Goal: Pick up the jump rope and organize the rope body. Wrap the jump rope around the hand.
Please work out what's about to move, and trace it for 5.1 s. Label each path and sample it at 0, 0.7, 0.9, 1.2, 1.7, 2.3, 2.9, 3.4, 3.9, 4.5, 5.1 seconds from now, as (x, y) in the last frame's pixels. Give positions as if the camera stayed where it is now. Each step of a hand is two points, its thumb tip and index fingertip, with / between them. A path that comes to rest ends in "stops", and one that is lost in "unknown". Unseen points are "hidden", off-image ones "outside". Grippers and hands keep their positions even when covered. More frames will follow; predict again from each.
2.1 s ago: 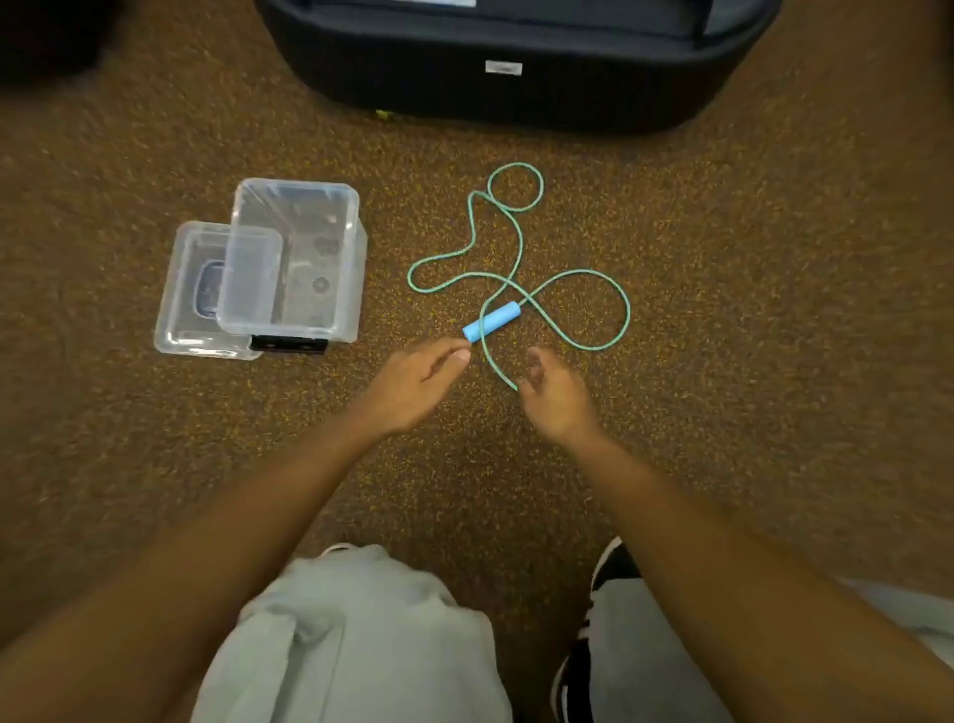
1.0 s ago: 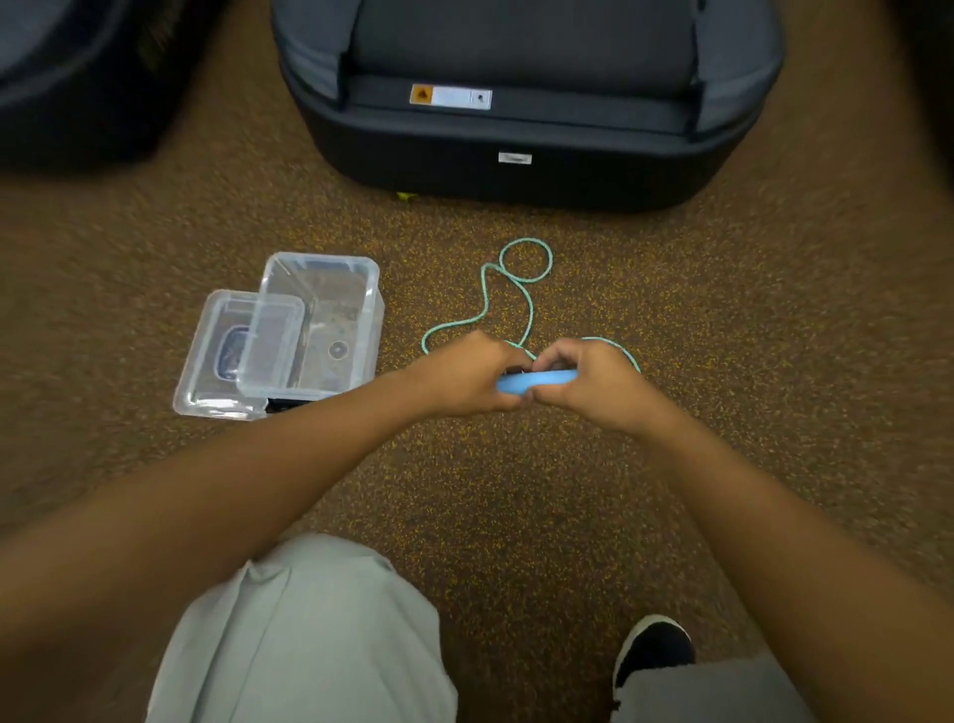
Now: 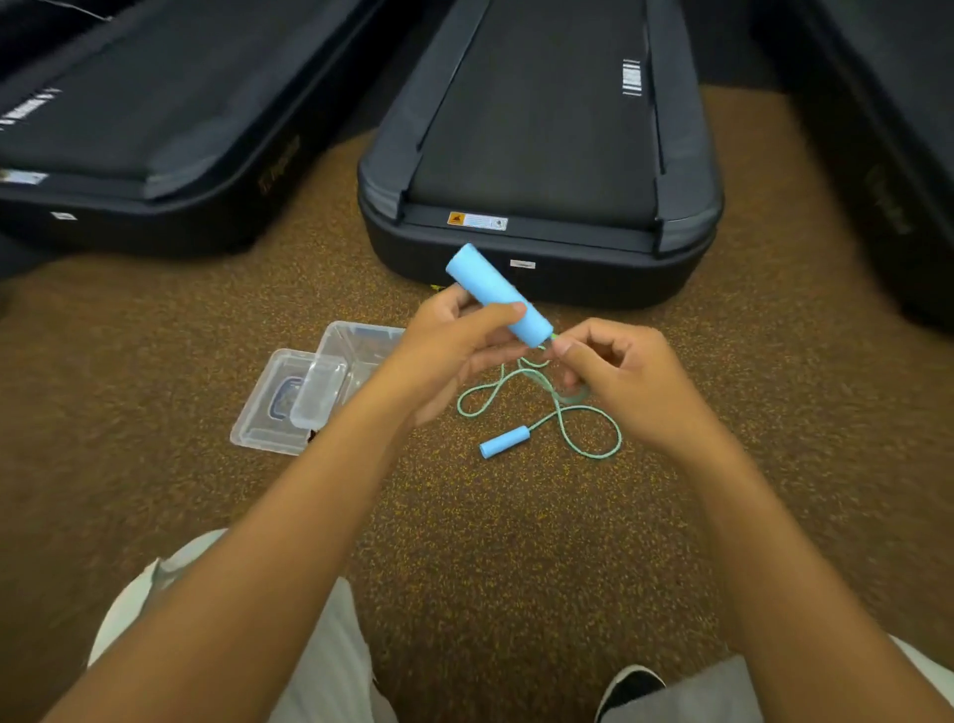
green jump rope with blue handles: (537, 365) (539, 357) (537, 365) (514, 399) (515, 479) (505, 506) (475, 486) (474, 492) (449, 484) (409, 477) (425, 477)
left hand: (520, 312)/(515, 297) (533, 349)/(549, 259) (554, 383)/(569, 335) (519, 358)/(527, 366) (545, 413)/(587, 431) (549, 472)/(590, 484) (513, 453)/(573, 442) (519, 442)/(582, 452) (485, 413)/(554, 417) (433, 360)/(490, 347) (436, 342)/(508, 360)
right hand: (561, 345)/(551, 361) (552, 345)/(556, 360) (544, 351)/(549, 368) (554, 372)/(557, 377) (559, 384)/(544, 387) (534, 415)/(511, 400) (548, 414)/(534, 417) (546, 410)/(530, 402) (476, 480)/(475, 506) (401, 576)/(450, 606) (468, 465)/(459, 456)

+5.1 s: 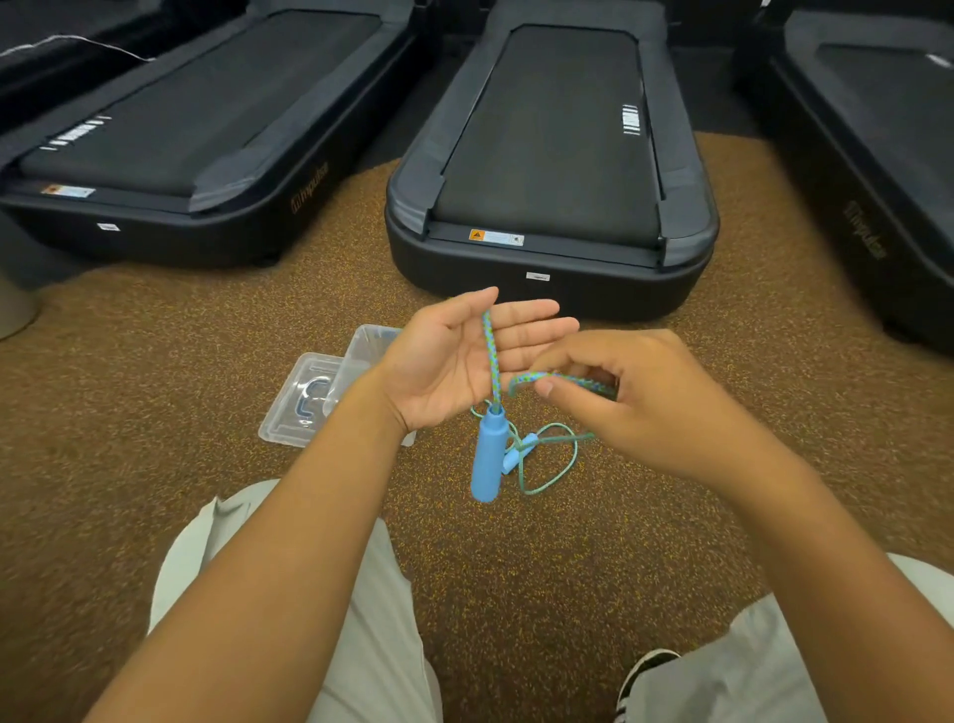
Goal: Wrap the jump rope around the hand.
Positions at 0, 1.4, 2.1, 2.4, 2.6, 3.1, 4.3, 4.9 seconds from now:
green jump rope with blue handles: (498, 405) (534, 414) (523, 405) (522, 396) (512, 384) (489, 372) (544, 399) (548, 414)
left hand: (504, 297)/(560, 319) (570, 369)/(623, 397) (544, 338)/(604, 353) (542, 328)/(601, 339) (527, 310)/(581, 314) (493, 291)/(540, 295) (543, 304)/(614, 363) (576, 366)/(623, 391)
right hand: (541, 386)/(532, 381) (587, 337)/(578, 330) (561, 393)/(538, 394) (540, 414)/(530, 414) (523, 414)/(514, 436) (492, 426)/(513, 441) (554, 327)/(542, 325) (568, 340)/(562, 329)

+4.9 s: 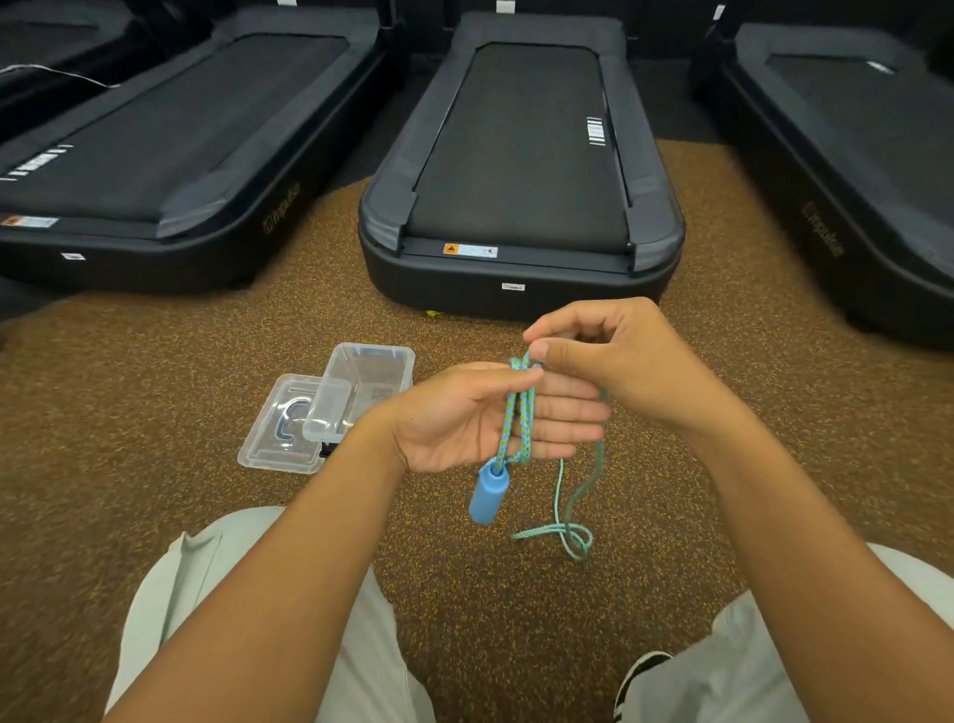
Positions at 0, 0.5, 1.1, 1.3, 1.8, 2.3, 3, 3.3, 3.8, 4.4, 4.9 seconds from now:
green jump rope with blue handles: (520, 425) (508, 414) (499, 397) (489, 385) (475, 379) (496, 403) (524, 420) (521, 421) (528, 423) (473, 376) (466, 377)
left hand: (545, 376)/(592, 398) (528, 349)/(587, 375) (484, 299)/(558, 342) (454, 278)/(542, 330) (425, 264)/(524, 319) (478, 295)/(565, 370) (546, 387)/(598, 395) (546, 383)/(597, 389) (554, 398)/(602, 390) (489, 328)/(527, 311) (483, 330)/(518, 324)
right hand: (535, 351)/(530, 341) (550, 389)/(519, 379) (508, 421)/(499, 440) (485, 437)/(476, 455) (480, 446)/(511, 461) (503, 389)/(510, 389) (545, 360)/(517, 352) (545, 352)/(523, 335) (555, 335)/(541, 328) (493, 411)/(483, 423) (491, 435)/(493, 443)

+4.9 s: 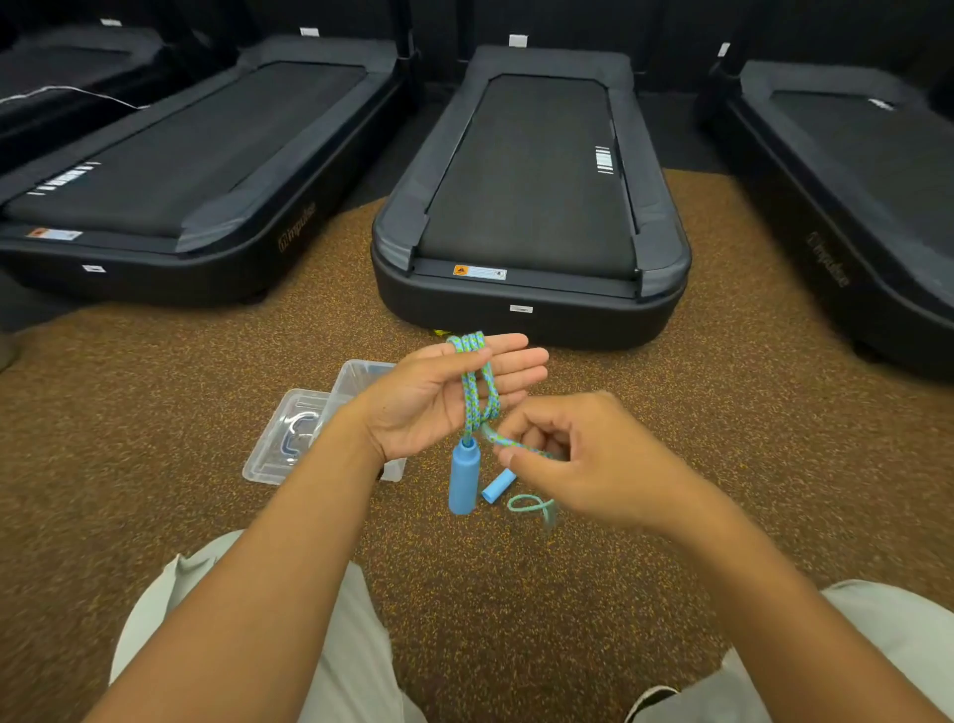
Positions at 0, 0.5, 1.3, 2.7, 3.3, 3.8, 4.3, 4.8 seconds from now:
green jump rope with blue handles: (479, 400) (494, 409) (517, 443) (483, 394) (483, 404) (520, 448) (526, 458) (521, 452)
left hand: (496, 354)/(529, 348) (506, 343)/(553, 361) (541, 429)/(589, 423) (449, 299)/(530, 341) (458, 311)/(534, 361) (542, 410)/(588, 426) (550, 432)/(588, 443) (548, 425)/(597, 445)
right hand: (503, 458)/(504, 466) (524, 400)/(514, 393) (543, 392)/(533, 384) (488, 464)/(506, 490) (507, 423)/(506, 420) (546, 409)/(532, 396) (555, 393)/(544, 386) (550, 394)/(542, 389)

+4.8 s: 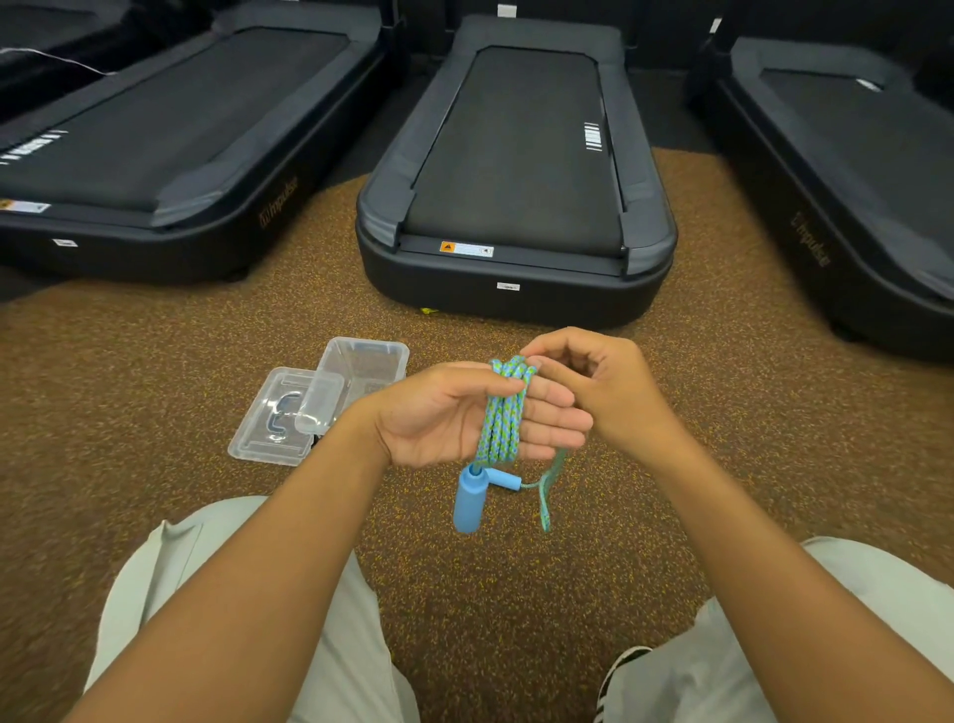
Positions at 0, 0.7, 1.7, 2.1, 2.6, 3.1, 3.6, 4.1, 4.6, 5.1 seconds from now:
green jump rope with blue handles: (504, 417) (487, 386) (478, 392) (493, 420) (492, 421) (489, 415) (486, 386) (469, 363) (469, 367) (500, 399)
left hand: (530, 390)/(577, 410) (505, 348)/(553, 349) (497, 335)/(539, 364) (505, 378)/(561, 417) (520, 395)/(562, 420) (512, 391)/(562, 416) (503, 345)/(555, 352) (469, 321)/(512, 315) (473, 329)/(517, 322) (503, 315)/(568, 379)
right hand: (533, 362)/(525, 356) (489, 426)/(489, 438) (497, 395)/(496, 385) (517, 381)/(510, 369) (526, 371)/(518, 364) (526, 379)/(515, 370) (502, 411)/(507, 429) (462, 436)/(473, 457) (479, 419)/(487, 429) (519, 361)/(523, 362)

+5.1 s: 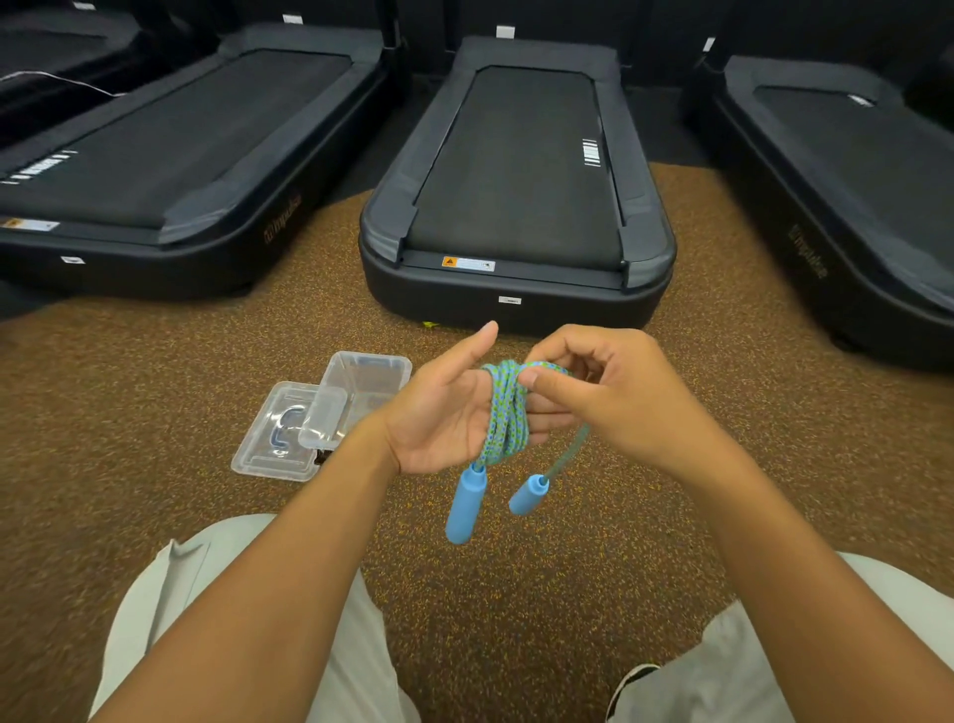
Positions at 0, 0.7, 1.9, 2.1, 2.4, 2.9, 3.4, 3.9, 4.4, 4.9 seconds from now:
green jump rope with blue handles: (505, 416) (512, 441) (465, 370) (468, 374) (481, 392) (504, 444) (504, 444) (494, 448) (525, 424) (523, 405)
left hand: (508, 333)/(572, 395) (543, 399)/(588, 439) (458, 312)/(505, 316) (461, 315)/(506, 324) (484, 336)/(526, 353) (535, 401)/(566, 440) (535, 421)/(555, 450) (534, 435)/(533, 450) (531, 416)/(532, 421) (538, 398)/(534, 363)
right hand: (525, 379)/(528, 379) (544, 382)/(539, 370) (480, 446)/(493, 461) (491, 447)/(498, 454) (504, 414)/(505, 413) (532, 400)/(516, 394) (540, 394)/(526, 382) (537, 428)/(499, 407) (535, 407)/(519, 397) (533, 390)/(531, 384)

